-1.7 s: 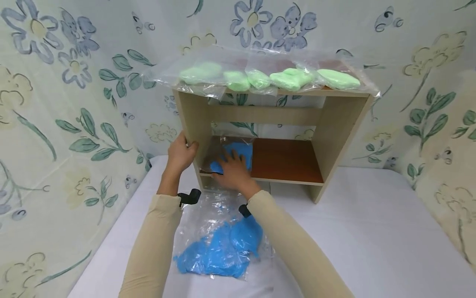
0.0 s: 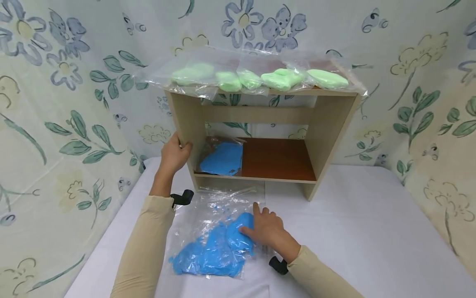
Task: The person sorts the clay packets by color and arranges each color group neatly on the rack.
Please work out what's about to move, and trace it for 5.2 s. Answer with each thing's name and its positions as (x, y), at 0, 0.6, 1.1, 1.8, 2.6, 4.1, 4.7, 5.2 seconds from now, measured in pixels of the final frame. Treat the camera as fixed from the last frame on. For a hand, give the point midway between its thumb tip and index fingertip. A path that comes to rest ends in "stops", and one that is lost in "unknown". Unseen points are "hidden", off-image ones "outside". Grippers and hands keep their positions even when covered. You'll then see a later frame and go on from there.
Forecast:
blue clay packet: (241, 230) (242, 229) (242, 228) (249, 228) (259, 198) (250, 161) (262, 160) (256, 154)
right hand: (252, 217) (262, 211) (259, 213) (252, 214) (267, 180) (260, 146) (239, 163) (236, 161)

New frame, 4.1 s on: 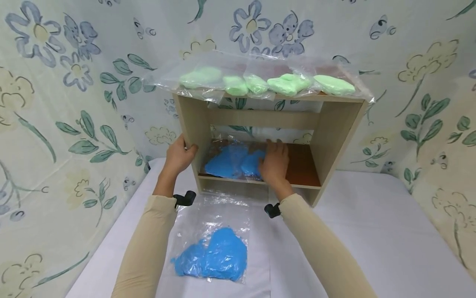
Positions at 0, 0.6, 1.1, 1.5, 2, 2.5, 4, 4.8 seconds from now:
blue clay packet: (254, 164) (266, 163) (261, 158) stops
right hand: (264, 150) (243, 166) (241, 164) (241, 163) (232, 162) (236, 164) (252, 227) (249, 230)

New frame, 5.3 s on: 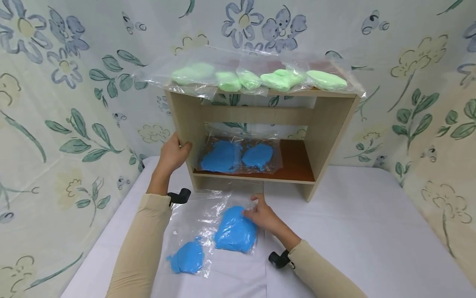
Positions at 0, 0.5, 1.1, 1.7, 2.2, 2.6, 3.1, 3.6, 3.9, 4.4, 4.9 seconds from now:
blue clay packet: (236, 228) (240, 228) (240, 227) (242, 227) (243, 229) (246, 228) (254, 229) (261, 214) (266, 208) (275, 178) (285, 157)
right hand: (250, 208) (246, 217) (244, 218) (245, 218) (247, 219) (249, 218) (256, 220) (265, 208) (270, 200) (281, 169) (292, 145)

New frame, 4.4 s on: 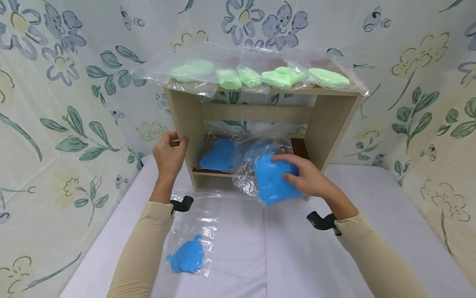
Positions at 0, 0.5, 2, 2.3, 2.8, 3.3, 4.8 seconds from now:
blue clay packet: (276, 177) (285, 155) (287, 160) (286, 160) (284, 159) hidden (283, 161)
right hand: (282, 168) (293, 144) (270, 153) unknown

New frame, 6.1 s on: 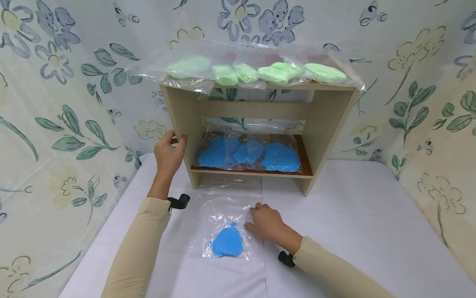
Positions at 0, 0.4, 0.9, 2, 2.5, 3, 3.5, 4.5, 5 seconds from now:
blue clay packet: (228, 240) (231, 238) (237, 230) (249, 225) (265, 219) (266, 210) (269, 204) (283, 173) (290, 157)
right hand: (253, 221) (250, 222) (251, 214) (254, 216) (266, 213) (269, 205) (273, 199) (290, 164) (298, 148)

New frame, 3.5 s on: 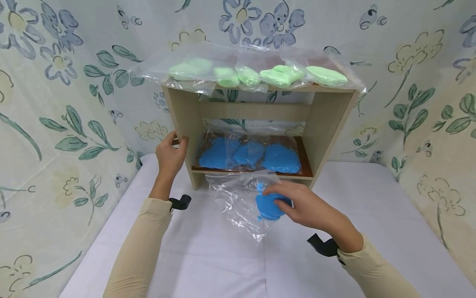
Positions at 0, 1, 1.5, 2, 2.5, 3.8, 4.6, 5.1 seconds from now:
blue clay packet: (269, 204) (283, 174) (290, 158) (292, 155) (289, 160) (290, 161) hidden hidden
right hand: (273, 200) (291, 165) (299, 149) (290, 149) (277, 158) (283, 150) stops

